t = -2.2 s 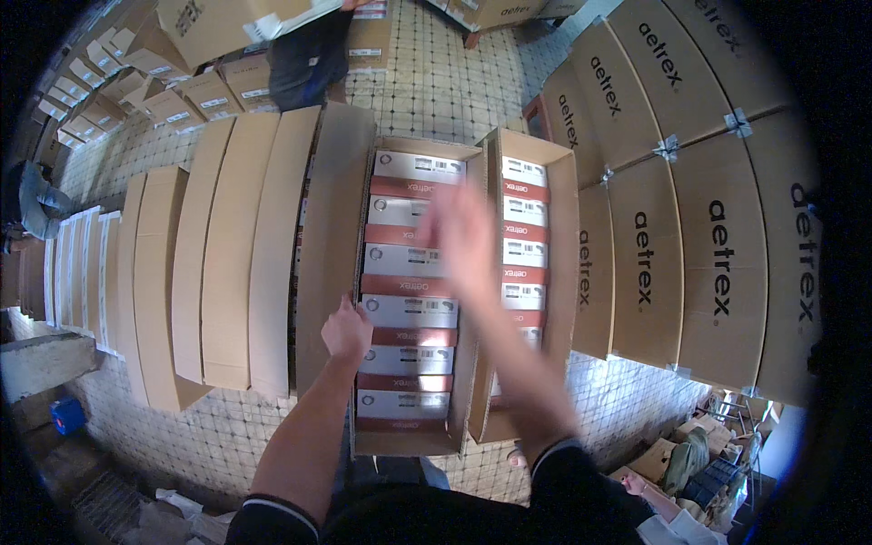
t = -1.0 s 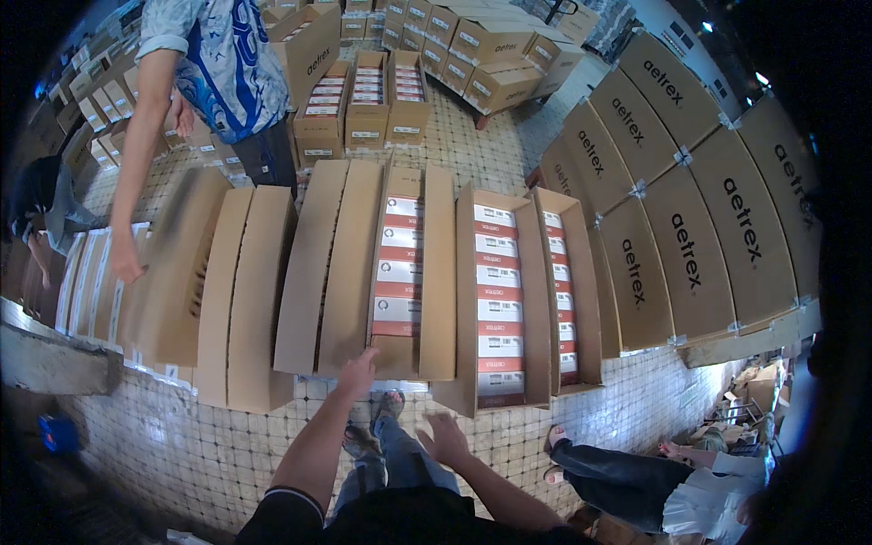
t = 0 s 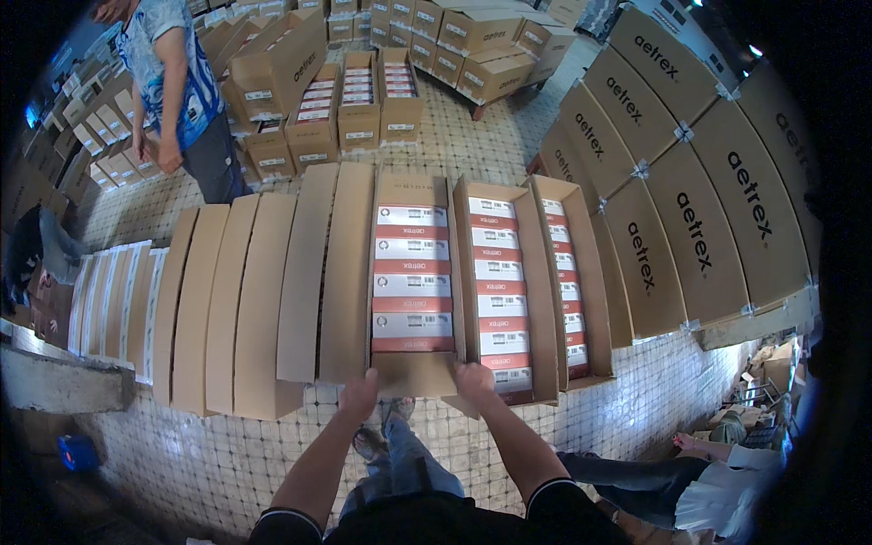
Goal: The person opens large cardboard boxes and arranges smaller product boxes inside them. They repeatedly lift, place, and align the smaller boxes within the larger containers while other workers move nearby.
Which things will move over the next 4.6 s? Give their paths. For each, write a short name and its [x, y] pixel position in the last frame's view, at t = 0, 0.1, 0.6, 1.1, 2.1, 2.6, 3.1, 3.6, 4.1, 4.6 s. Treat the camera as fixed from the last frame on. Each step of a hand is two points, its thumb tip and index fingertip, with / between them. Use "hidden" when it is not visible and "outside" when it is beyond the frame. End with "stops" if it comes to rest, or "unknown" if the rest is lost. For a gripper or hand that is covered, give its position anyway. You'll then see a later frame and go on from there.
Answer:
long cardboard carton of shoe boxes: [413, 279] [412, 283] [411, 284] [412, 283] [412, 297] [412, 284] [413, 279] [412, 280] [410, 265] [418, 253]
left hand: [373, 381]/[371, 378] [375, 394]/[374, 388] [370, 361]/[374, 335] [383, 369]/[378, 339] [367, 373]/[367, 350] [358, 374]/[359, 350] [385, 378]/[377, 353] [384, 413]/[374, 407] [375, 387]/[367, 382] [381, 240]/[355, 240]
right hand: [461, 374]/[461, 373] [459, 383]/[456, 373] [399, 373]/[410, 352] [405, 345]/[409, 340] [437, 200]/[430, 213] [405, 81]/[395, 95] [446, 428]/[460, 401] [455, 400]/[459, 398] [468, 384]/[472, 379] [477, 247]/[493, 234]

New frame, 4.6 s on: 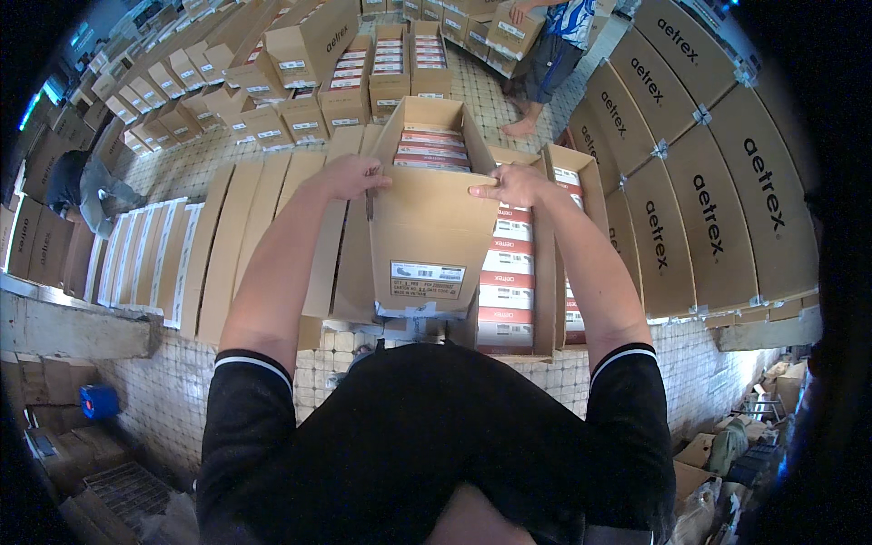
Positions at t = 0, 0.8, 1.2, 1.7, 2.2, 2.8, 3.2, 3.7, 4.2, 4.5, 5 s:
long cardboard carton of shoe boxes: [431, 204] [430, 214] [430, 224] [425, 246] [425, 246] [425, 246] [425, 246] [425, 246] [427, 233] [428, 223] [426, 206]
left hand: [390, 183]/[369, 184] [384, 212]/[365, 212] [382, 244]/[365, 239] [328, 376]/[331, 382] [328, 369]/[327, 373] [313, 380]/[311, 384] [318, 380]/[316, 383] [337, 355]/[335, 358] [383, 240]/[375, 240] stops
right hand: [471, 192]/[492, 185] [470, 224]/[492, 214] [469, 258]/[491, 247] [463, 354]/[471, 360] [465, 324]/[485, 300] [463, 322]/[485, 302] [459, 313]/[487, 290] [465, 271]/[487, 259] [466, 277]/[488, 264] stops

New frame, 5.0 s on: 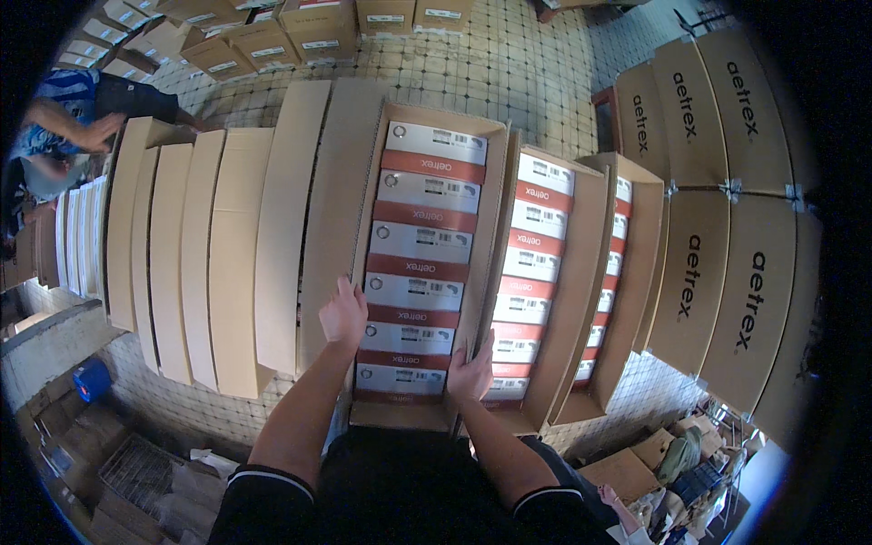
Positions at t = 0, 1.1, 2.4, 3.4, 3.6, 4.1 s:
long cardboard carton of shoe boxes: [420, 266] [402, 309] stops
long cardboard carton of shoe boxes: [311, 229] [314, 235] [284, 315] [270, 328] [269, 335] [302, 301]
left hand: [357, 287]/[346, 282] [315, 363]/[285, 332] [235, 383]/[229, 374] [150, 315]/[152, 302] [193, 368]/[192, 355] [277, 423]/[275, 403]
right hand: [464, 347]/[496, 330] [406, 377]/[433, 365] [339, 422]/[364, 414] [282, 359]/[327, 344] [306, 398]/[336, 391] [295, 417]/[304, 407]

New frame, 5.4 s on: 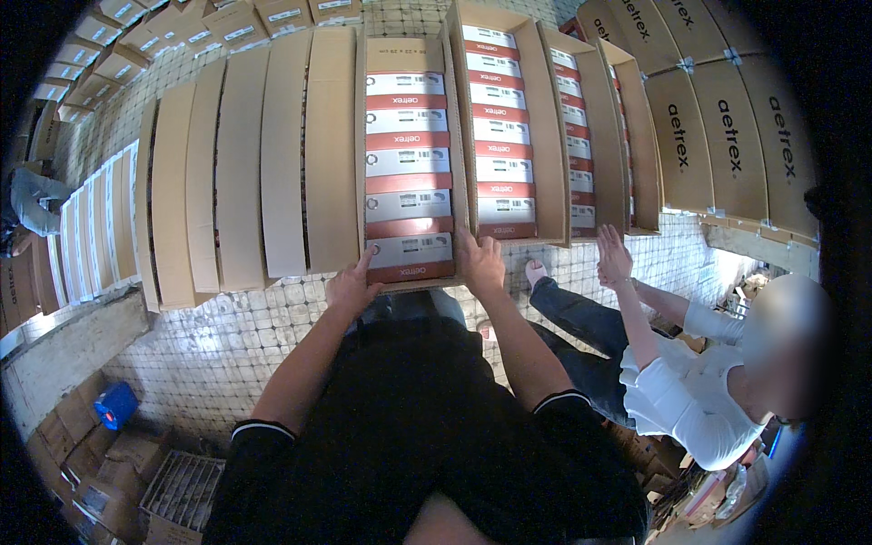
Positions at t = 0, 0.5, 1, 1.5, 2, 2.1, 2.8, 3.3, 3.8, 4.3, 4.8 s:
left hand: [380, 287]/[371, 247] [372, 274]/[370, 251] [375, 270]/[371, 249] [385, 273]/[371, 247] [384, 269]/[373, 248] [381, 269]/[374, 245] [376, 268]/[374, 238] [368, 286]/[364, 269] [371, 281]/[366, 269] stops
right hand: [464, 254]/[465, 231] [464, 252]/[466, 226] [467, 254]/[470, 226] [470, 257]/[468, 225] [468, 255]/[467, 226] [467, 255]/[465, 224] [467, 255]/[464, 232] [460, 249]/[469, 232] [460, 247]/[469, 230] [470, 278]/[478, 265] [468, 338]/[476, 330]

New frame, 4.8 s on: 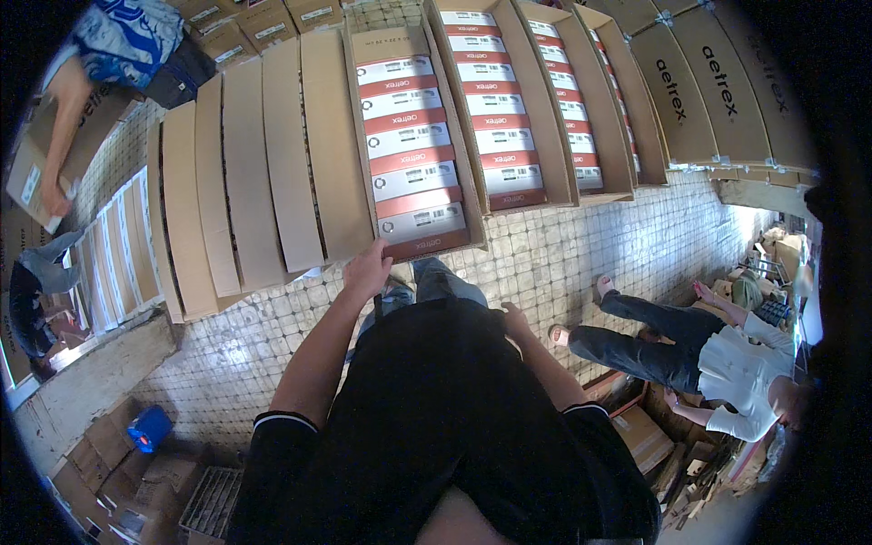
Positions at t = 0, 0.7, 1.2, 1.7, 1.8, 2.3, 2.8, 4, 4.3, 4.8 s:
left hand: [390, 261]/[384, 248] [390, 266]/[385, 248] [391, 267]/[383, 247] [389, 267]/[383, 249] [389, 268]/[383, 249] [401, 282]/[388, 258] [403, 279]/[387, 260] [290, 349]/[285, 342] [277, 375]/[279, 373] [312, 342]/[307, 332]
right hand: [493, 313]/[500, 305] [498, 263]/[502, 260] [504, 245]/[507, 246] [475, 167]/[470, 168] [458, 153]/[454, 154] [418, 44]/[410, 55] unknown

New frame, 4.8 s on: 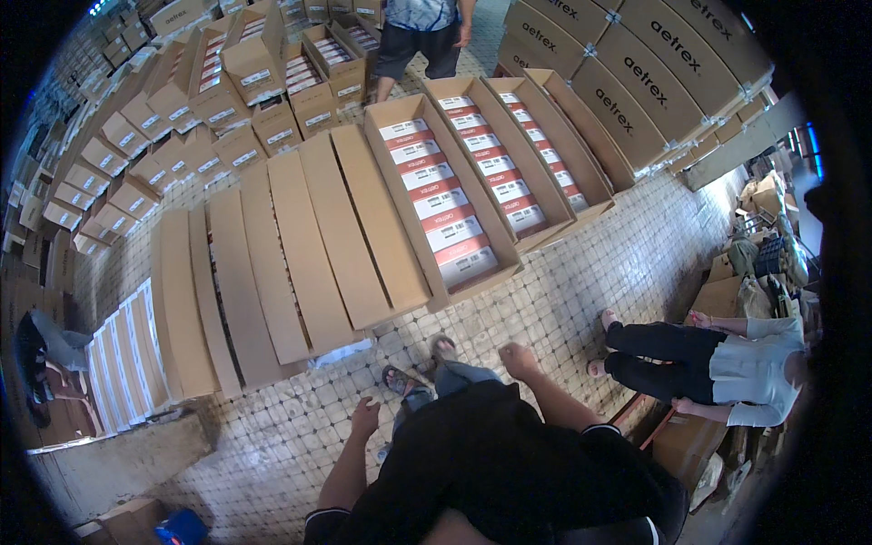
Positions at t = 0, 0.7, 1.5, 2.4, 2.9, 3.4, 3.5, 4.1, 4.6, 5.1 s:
left hand: [377, 405]/[369, 399] [351, 397]/[343, 395] [369, 406]/[358, 408] [318, 402]/[314, 398] [297, 349]/[297, 343] [315, 339]/[319, 331] [304, 340]/[308, 332] [350, 362]/[348, 347] [395, 330]/[393, 309] [352, 333]/[331, 320]
right hand: [499, 351]/[503, 352] [430, 311]/[426, 308] [387, 324]/[385, 321] [416, 321]/[406, 300] [402, 308]/[398, 295] [384, 294]/[391, 284] [382, 295]/[388, 283] [411, 310]/[402, 290] [418, 317]/[416, 310] [418, 314]/[417, 311]

